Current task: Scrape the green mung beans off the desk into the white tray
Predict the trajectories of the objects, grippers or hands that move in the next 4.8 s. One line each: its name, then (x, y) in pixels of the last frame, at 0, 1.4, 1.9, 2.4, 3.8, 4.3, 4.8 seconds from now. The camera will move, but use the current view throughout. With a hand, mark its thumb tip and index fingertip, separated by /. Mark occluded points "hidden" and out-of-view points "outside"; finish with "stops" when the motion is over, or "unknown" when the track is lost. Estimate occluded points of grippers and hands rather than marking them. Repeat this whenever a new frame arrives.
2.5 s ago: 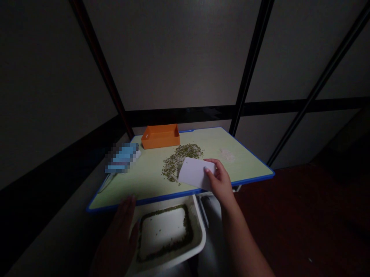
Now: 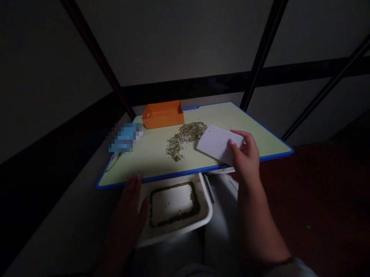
white plastic scraper card: (219, 144) (194, 152) (195, 152) (193, 152) (189, 153) (189, 151) (193, 151)
right hand: (230, 141)/(232, 133) (207, 148)/(200, 144) (206, 147)/(201, 143) (205, 147)/(200, 144) (203, 148)/(199, 145) (201, 150)/(195, 146) (205, 149)/(199, 144)

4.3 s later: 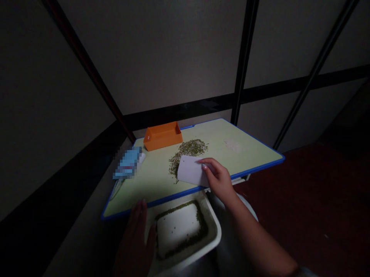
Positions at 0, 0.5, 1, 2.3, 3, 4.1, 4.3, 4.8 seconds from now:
white plastic scraper card: (194, 171) (197, 170) (195, 171) (192, 173) (182, 178) (193, 177) (175, 186) (170, 191)
pile of green mung beans: (186, 154) (187, 155) (185, 156) (184, 157) (183, 156) (176, 160) stops
right hand: (204, 168)/(198, 165) (207, 166)/(201, 163) (206, 167)/(201, 164) (204, 168)/(199, 166) (193, 173)/(188, 174) (205, 175)/(204, 159) (193, 192)/(178, 184) (189, 203)/(170, 199)

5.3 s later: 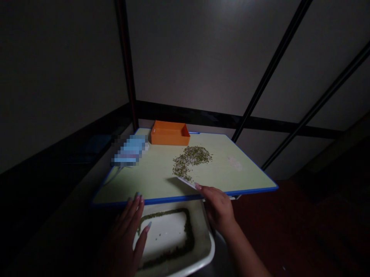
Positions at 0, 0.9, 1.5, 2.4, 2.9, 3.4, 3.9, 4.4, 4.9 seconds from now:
white plastic scraper card: (188, 183) (204, 172) (202, 176) (204, 175) (203, 175) (201, 177) (196, 177) (196, 174) (185, 172)
right hand: (208, 199)/(196, 187) (215, 174)/(214, 165) (213, 177)/(212, 168) (216, 177)/(216, 168) (214, 178)/(214, 170) (213, 177)/(213, 170) (210, 176)/(209, 170) (207, 172)/(208, 166) (197, 169)/(196, 163)

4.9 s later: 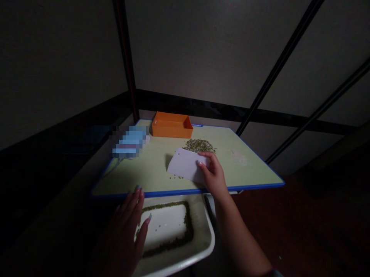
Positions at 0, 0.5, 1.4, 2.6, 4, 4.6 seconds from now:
white plastic scraper card: (187, 165) (192, 167) (193, 170) (189, 174) (220, 161) (216, 169)
right hand: (199, 162)/(199, 156) (204, 163)/(204, 157) (205, 166)/(205, 160) (200, 168)/(200, 161) (231, 160)/(235, 151) (228, 165)/(228, 159)

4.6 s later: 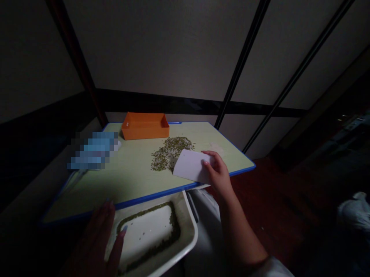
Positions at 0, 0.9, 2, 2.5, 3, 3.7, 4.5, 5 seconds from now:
white plastic scraper card: (193, 166) (193, 166) (180, 175) (183, 174) (199, 166) (194, 170) (197, 165) (195, 169)
right hand: (204, 160)/(203, 154) (204, 161)/(204, 155) (192, 167)/(191, 162) (197, 168)/(197, 161) (211, 161)/(211, 156) (205, 164)/(205, 158) (211, 163)/(211, 156) (208, 165)/(207, 158)

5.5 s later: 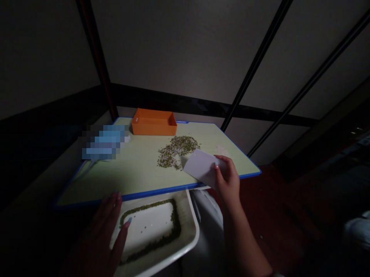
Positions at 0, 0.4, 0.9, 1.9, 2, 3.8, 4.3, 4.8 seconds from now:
white plastic scraper card: (203, 168) (198, 168) (192, 168) (171, 182) (164, 182) (185, 180) (195, 175) (203, 165)
right hand: (216, 165)/(215, 159) (211, 165)/(211, 159) (205, 164)/(206, 159) (187, 176)/(186, 167) (181, 177)/(179, 167) (195, 196)/(185, 189) (207, 191)/(201, 181) (213, 169)/(215, 158)

